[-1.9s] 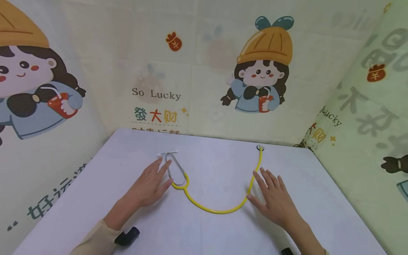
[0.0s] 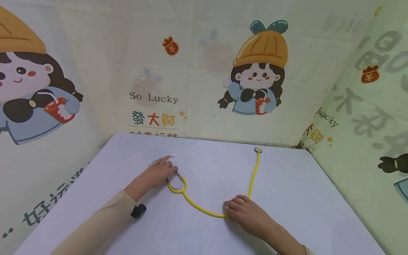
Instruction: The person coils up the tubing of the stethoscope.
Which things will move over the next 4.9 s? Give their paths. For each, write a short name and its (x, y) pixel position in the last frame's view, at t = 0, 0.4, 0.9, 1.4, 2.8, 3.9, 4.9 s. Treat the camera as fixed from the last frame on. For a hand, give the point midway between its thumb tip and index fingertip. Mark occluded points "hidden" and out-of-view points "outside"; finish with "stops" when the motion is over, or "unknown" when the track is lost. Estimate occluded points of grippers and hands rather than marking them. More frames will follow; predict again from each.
yellow stethoscope: (204, 203) (205, 203) (210, 192) (210, 189) (210, 195) (227, 195) (217, 183)
left hand: (169, 176) (162, 177) (161, 187) (166, 189) (186, 201) (208, 201) (202, 184)
right hand: (231, 218) (232, 219) (235, 212) (228, 203) (209, 186) (219, 185) (208, 206)

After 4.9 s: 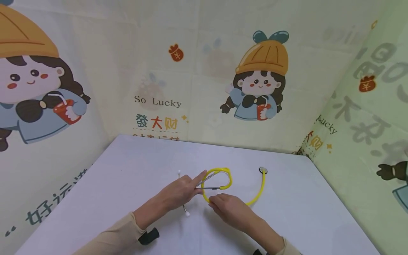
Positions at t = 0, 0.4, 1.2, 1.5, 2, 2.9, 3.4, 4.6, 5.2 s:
yellow stethoscope: (219, 186) (215, 187) (213, 191) (211, 193) (215, 198) (221, 203) (222, 200) (216, 181) (208, 179)
left hand: (204, 186) (202, 189) (200, 193) (199, 196) (201, 202) (207, 210) (209, 208) (204, 185) (199, 179)
right hand: (210, 208) (209, 211) (217, 211) (222, 209) (222, 193) (220, 186) (220, 189) (214, 193) (214, 210)

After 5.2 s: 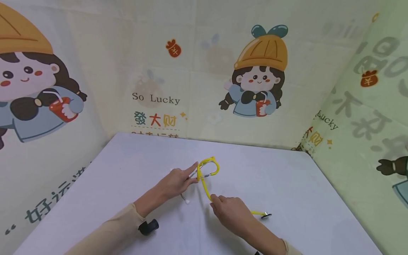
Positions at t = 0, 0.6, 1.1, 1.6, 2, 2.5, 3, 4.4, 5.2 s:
yellow stethoscope: (207, 176) (208, 182) (209, 188) (216, 196) (219, 201) (220, 204) (222, 208) (221, 200) (217, 187)
left hand: (198, 176) (199, 185) (203, 194) (208, 201) (210, 207) (211, 210) (214, 214) (210, 204) (206, 191)
right hand: (213, 207) (215, 202) (214, 193) (215, 187) (215, 187) (216, 189) (217, 192) (221, 194) (216, 200)

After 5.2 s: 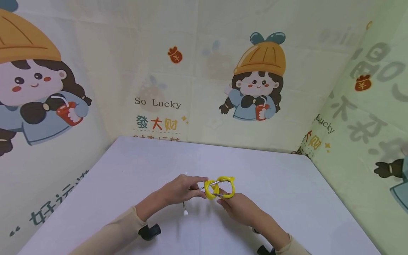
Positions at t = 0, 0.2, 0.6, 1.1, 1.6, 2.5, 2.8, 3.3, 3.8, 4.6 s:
yellow stethoscope: (217, 188) (216, 188) (215, 187) (211, 186) (211, 189) (214, 193) (213, 192) (213, 196) (220, 205) (227, 214)
left hand: (206, 192) (205, 191) (205, 190) (202, 187) (202, 190) (205, 195) (205, 195) (207, 202) (209, 211) (214, 220)
right hand: (216, 201) (219, 210) (218, 208) (216, 210) (212, 229) (215, 213) (219, 208) (216, 202) (220, 192) (223, 199)

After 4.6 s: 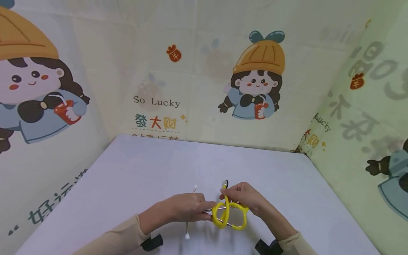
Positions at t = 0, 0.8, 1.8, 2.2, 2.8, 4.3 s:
yellow stethoscope: (226, 212) (225, 210) (215, 191) (210, 183) (210, 184) (211, 188)
left hand: (214, 219) (214, 213) (203, 193) (201, 185) (202, 185) (205, 193)
right hand: (222, 198) (220, 202) (219, 206) (217, 209) (218, 210) (217, 195)

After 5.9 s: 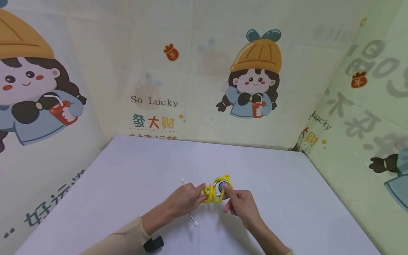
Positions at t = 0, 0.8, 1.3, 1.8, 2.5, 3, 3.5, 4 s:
yellow stethoscope: (214, 191) (214, 192) (214, 194) (212, 195) (211, 194) (210, 189) (206, 189) (205, 192)
left hand: (206, 195) (206, 196) (205, 197) (204, 198) (201, 194) (196, 190) (194, 191) (192, 193)
right hand: (223, 196) (227, 198) (221, 194) (217, 196) (218, 194) (217, 190) (214, 191) (214, 193)

